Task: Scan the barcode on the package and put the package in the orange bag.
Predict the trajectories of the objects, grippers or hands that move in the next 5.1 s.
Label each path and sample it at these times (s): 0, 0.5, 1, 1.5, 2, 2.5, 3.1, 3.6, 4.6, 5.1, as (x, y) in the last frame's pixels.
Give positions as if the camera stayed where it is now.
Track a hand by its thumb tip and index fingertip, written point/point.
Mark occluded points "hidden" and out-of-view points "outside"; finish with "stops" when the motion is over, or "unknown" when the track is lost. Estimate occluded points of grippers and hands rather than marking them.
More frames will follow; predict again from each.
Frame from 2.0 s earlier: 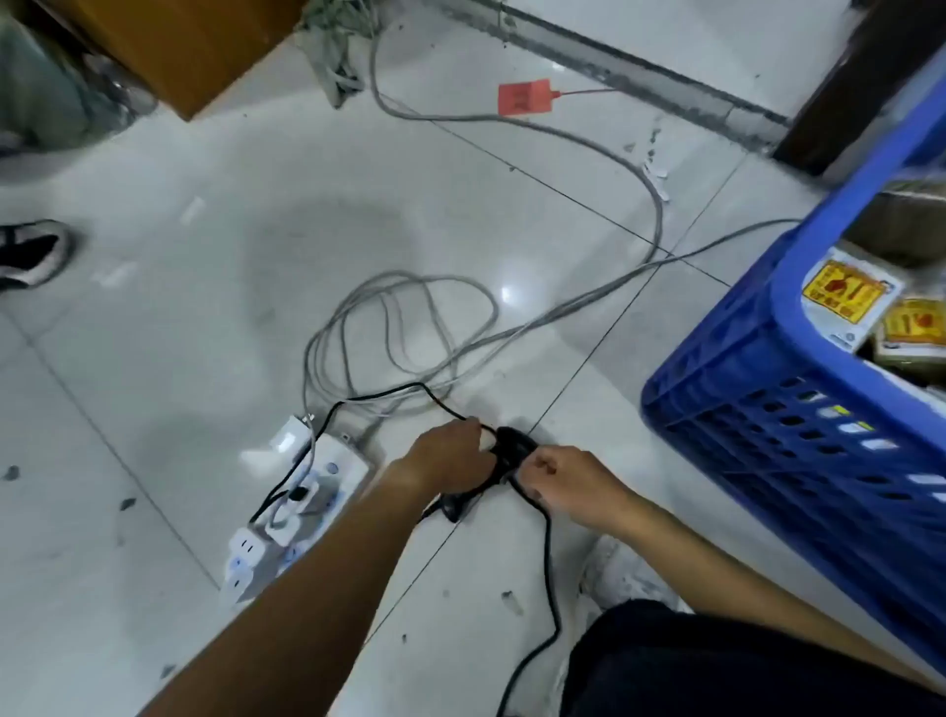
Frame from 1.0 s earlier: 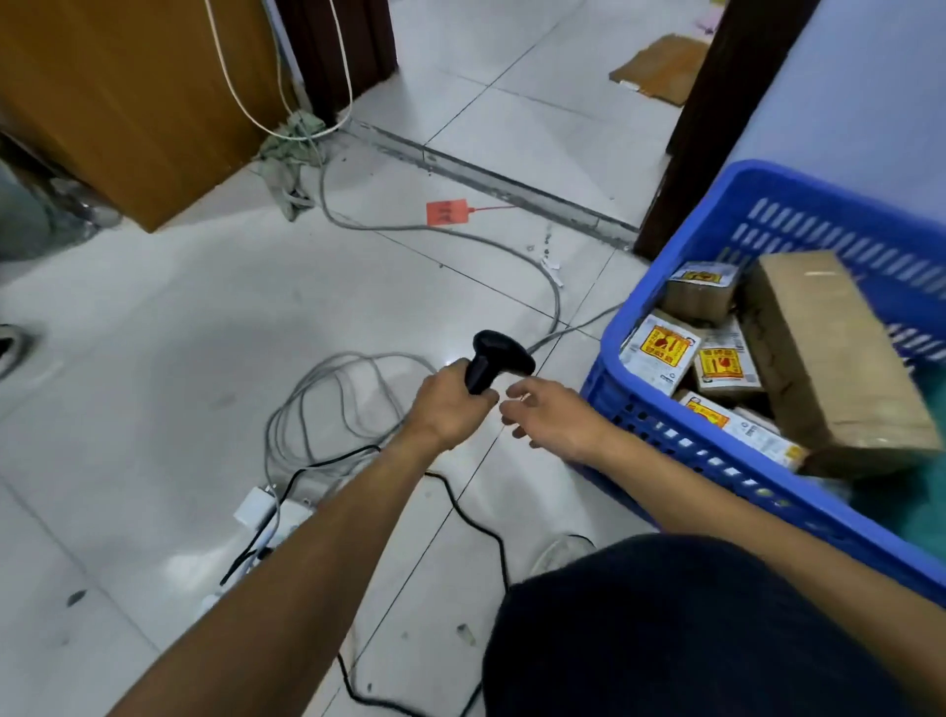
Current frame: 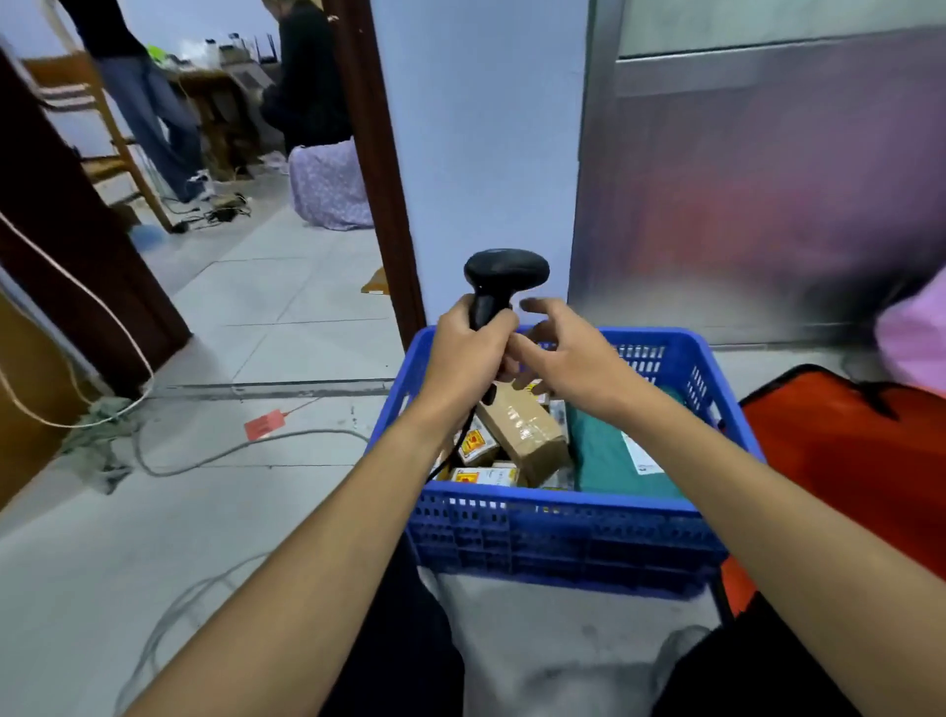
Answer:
black handheld barcode scanner: (497, 288) (522, 297) (468, 324) (468, 327) (478, 319) (534, 349) (554, 353) (569, 366) (545, 354) (544, 358)
long cardboard box with handwriting: (523, 429) (523, 429) (523, 429) (508, 408) (570, 356) (638, 368) (607, 370) (615, 380) (654, 415) (660, 425)
left hand: (507, 322)/(509, 320) (533, 318)/(525, 331) (479, 342)/(468, 354) (476, 343)/(464, 354) (485, 339)/(481, 355) (550, 368)/(544, 374) (577, 366)/(569, 364) (590, 383)/(579, 375) (560, 376)/(549, 388) (565, 377)/(545, 392)
right hand: (501, 335)/(515, 306) (615, 344)/(630, 374) (560, 432)/(571, 411) (502, 447)/(529, 395) (562, 376)/(600, 341) (645, 372)/(629, 379) (632, 388)/(612, 384) (603, 402)/(616, 394) (653, 413)/(654, 382) (657, 420)/(661, 386)

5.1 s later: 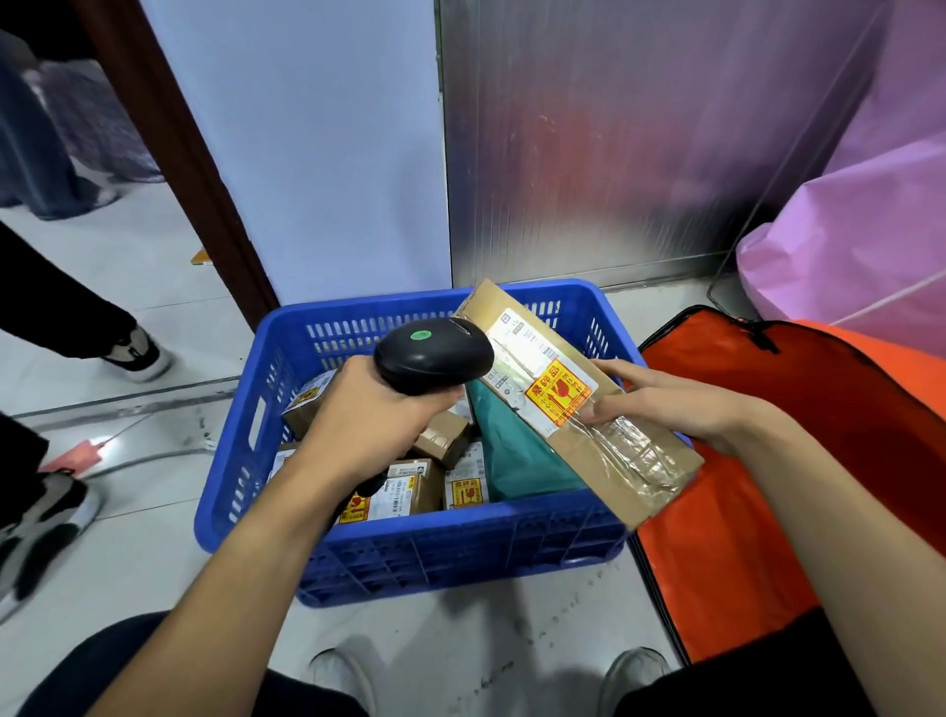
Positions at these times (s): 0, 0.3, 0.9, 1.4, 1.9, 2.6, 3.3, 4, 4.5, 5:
black handheld barcode scanner: (427, 362) (426, 364) (427, 359) (454, 350) (617, 319) (655, 383) (661, 372) (548, 296) (335, 291) (281, 321)
long cardboard box with handwriting: (573, 402) (572, 405) (574, 406) (597, 368) (767, 346) (753, 493) (765, 430) (743, 443) (743, 443) hidden
left hand: (460, 385)/(436, 411) (462, 386)/(439, 408) (461, 377)/(454, 389) (467, 390)/(469, 373) (634, 319)/(635, 325) (661, 389)/(657, 395) (664, 378)/(657, 393) (550, 302)/(548, 313) (348, 300)/(354, 316) (293, 340)/(289, 357)
right hand: (580, 417)/(574, 363) (580, 421)/(573, 366) (580, 422)/(574, 367) (611, 374)/(589, 394) (795, 360)/(785, 367) (771, 480)/(753, 511) (727, 435)/(765, 435) (715, 378)/(724, 405) (584, 329)/(596, 355) (396, 431)/(419, 429)

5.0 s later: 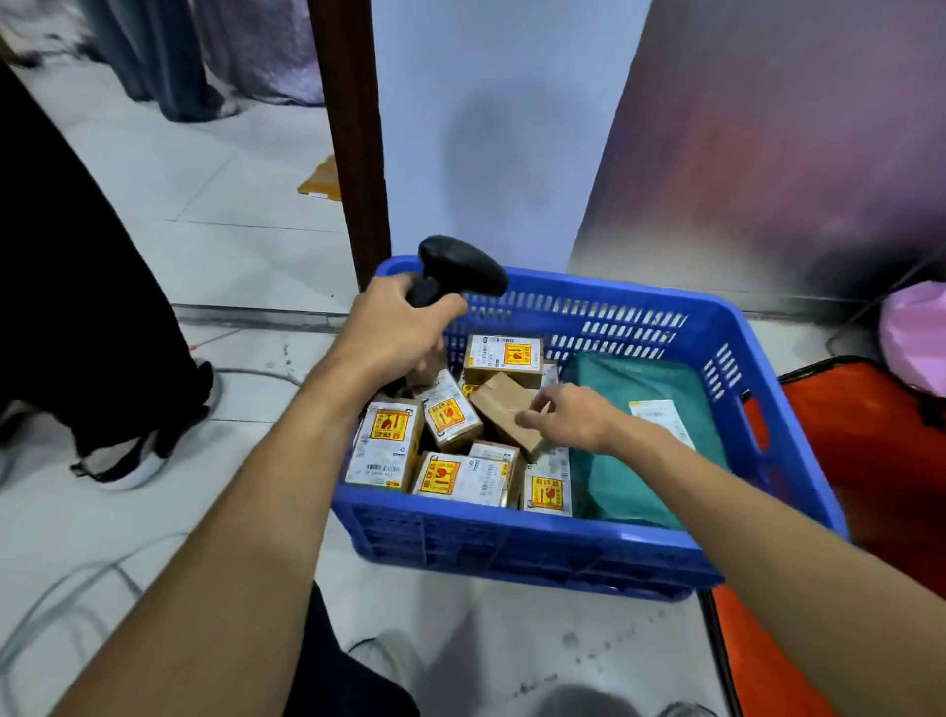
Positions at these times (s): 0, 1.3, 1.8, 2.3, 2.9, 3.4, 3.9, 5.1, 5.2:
black handheld barcode scanner: (451, 275) (485, 275) (506, 328) (559, 356) (574, 369) (629, 410) stops
small cardboard box with white label and yellow sticker: (463, 480) (601, 407) (738, 373) (744, 390) (736, 417) (742, 432) (732, 439) (743, 454) (744, 454)
left hand: (459, 298)/(447, 314) (494, 293)/(487, 313) (536, 326)/(543, 356) (587, 362)/(584, 386) (604, 378)/(595, 401) (649, 433)/(634, 445) (645, 429)/(632, 444) (647, 432)/(630, 458) (646, 429)/(631, 456)
right hand: (513, 415)/(531, 418) (646, 409)/(642, 416) (809, 376)/(769, 398) (816, 349)/(818, 358) (777, 390)/(765, 394) (784, 384)/(771, 393) (780, 373)/(759, 380) stops

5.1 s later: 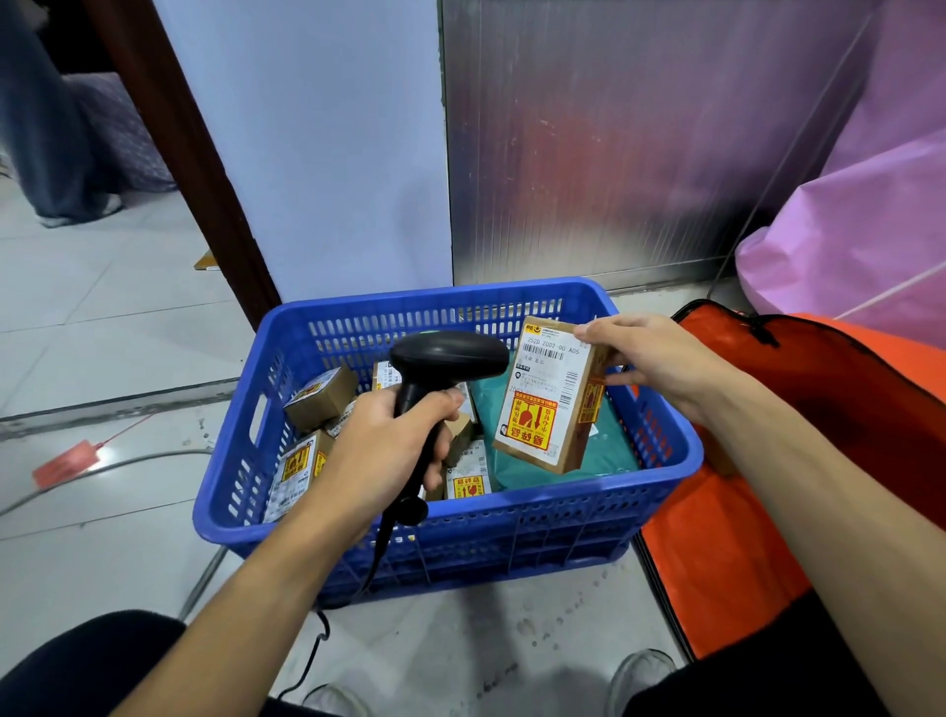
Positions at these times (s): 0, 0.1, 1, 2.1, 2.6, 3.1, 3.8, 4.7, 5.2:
black handheld barcode scanner: (436, 380) (434, 379) (444, 371) (647, 381) (672, 396) (668, 382) (400, 264) (231, 316) (225, 305)
small cardboard box with white label and yellow sticker: (550, 393) (550, 393) (526, 424) (775, 508) (795, 492) (811, 480) (815, 488) hidden hidden
small cardboard box with white label and yellow sticker: (297, 476) (297, 476) (297, 476) hidden hidden hidden hidden (279, 481) (293, 473)
left hand: (456, 393)/(453, 420) (454, 391)/(454, 418) (463, 377)/(464, 410) (668, 386)/(669, 401) (696, 396)/(687, 431) (695, 396)/(687, 410) (425, 270)/(436, 288) (252, 321)/(263, 336) (248, 308)/(261, 327)
right hand: (575, 327)/(571, 338) (575, 327)/(570, 337) (530, 435)/(545, 424) (798, 521)/(771, 523) unknown

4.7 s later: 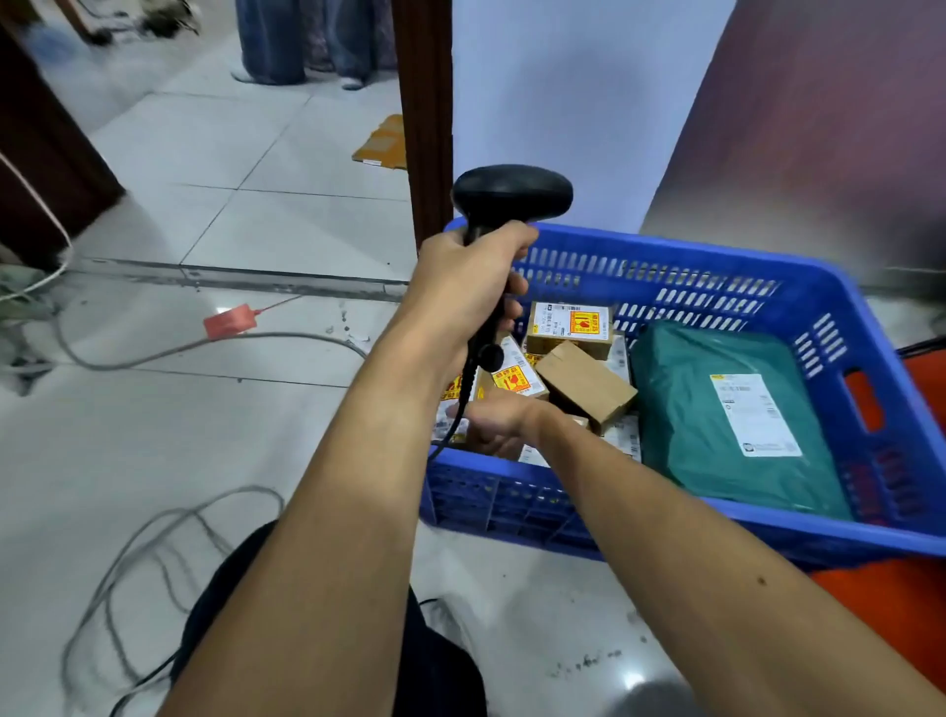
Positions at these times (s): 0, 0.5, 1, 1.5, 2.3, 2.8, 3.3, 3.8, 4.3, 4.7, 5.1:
black handheld barcode scanner: (503, 219) (505, 204) (514, 200) (570, 194) (707, 313) (723, 335) (751, 339) (741, 347) (747, 349) (753, 358) (751, 358)
small cardboard box with white label and yellow sticker: (457, 405) (461, 397) (463, 392) (719, 311) outside outside outside outside outside outside outside
left hand: (527, 230)/(525, 251) (533, 214)/(531, 239) (542, 211)/(538, 235) (595, 205)/(584, 229) (734, 342)/(706, 362) (720, 385)/(740, 392) (783, 391)/(728, 404) (751, 391)/(723, 412) (748, 395)/(749, 416) (764, 405)/(752, 419) (772, 407)/(749, 419)
right hand: (456, 412)/(477, 430) (447, 412)/(464, 425) (436, 413)/(458, 430) (689, 277)/(700, 289) outside outside outside outside outside outside (940, 356)/outside

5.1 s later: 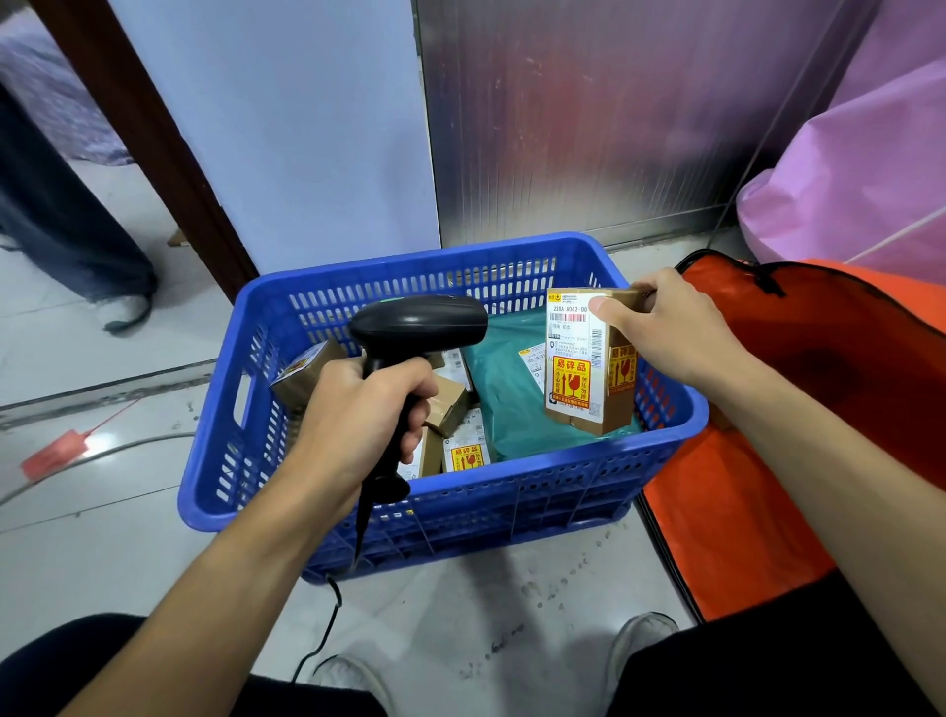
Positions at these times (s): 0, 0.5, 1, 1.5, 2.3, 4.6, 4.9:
black handheld barcode scanner: (406, 349) (406, 352) (406, 350) (406, 351) (409, 351) (696, 334) (691, 309)
small cardboard box with white label and yellow sticker: (590, 358) (593, 358) (594, 358) (592, 359) (591, 359) (813, 496) (820, 503)
left hand: (437, 382)/(423, 397) (433, 384)/(420, 404) (435, 385)/(420, 399) (431, 386)/(421, 398) (436, 384)/(420, 401) (705, 341)/(702, 343) (707, 306)/(702, 321)
right hand: (594, 294)/(622, 295) (596, 295)/(628, 292) (593, 293)/(628, 294) (592, 295)/(626, 297) (596, 293)/(628, 293) (801, 491)/(793, 508) (734, 464)/(750, 486)

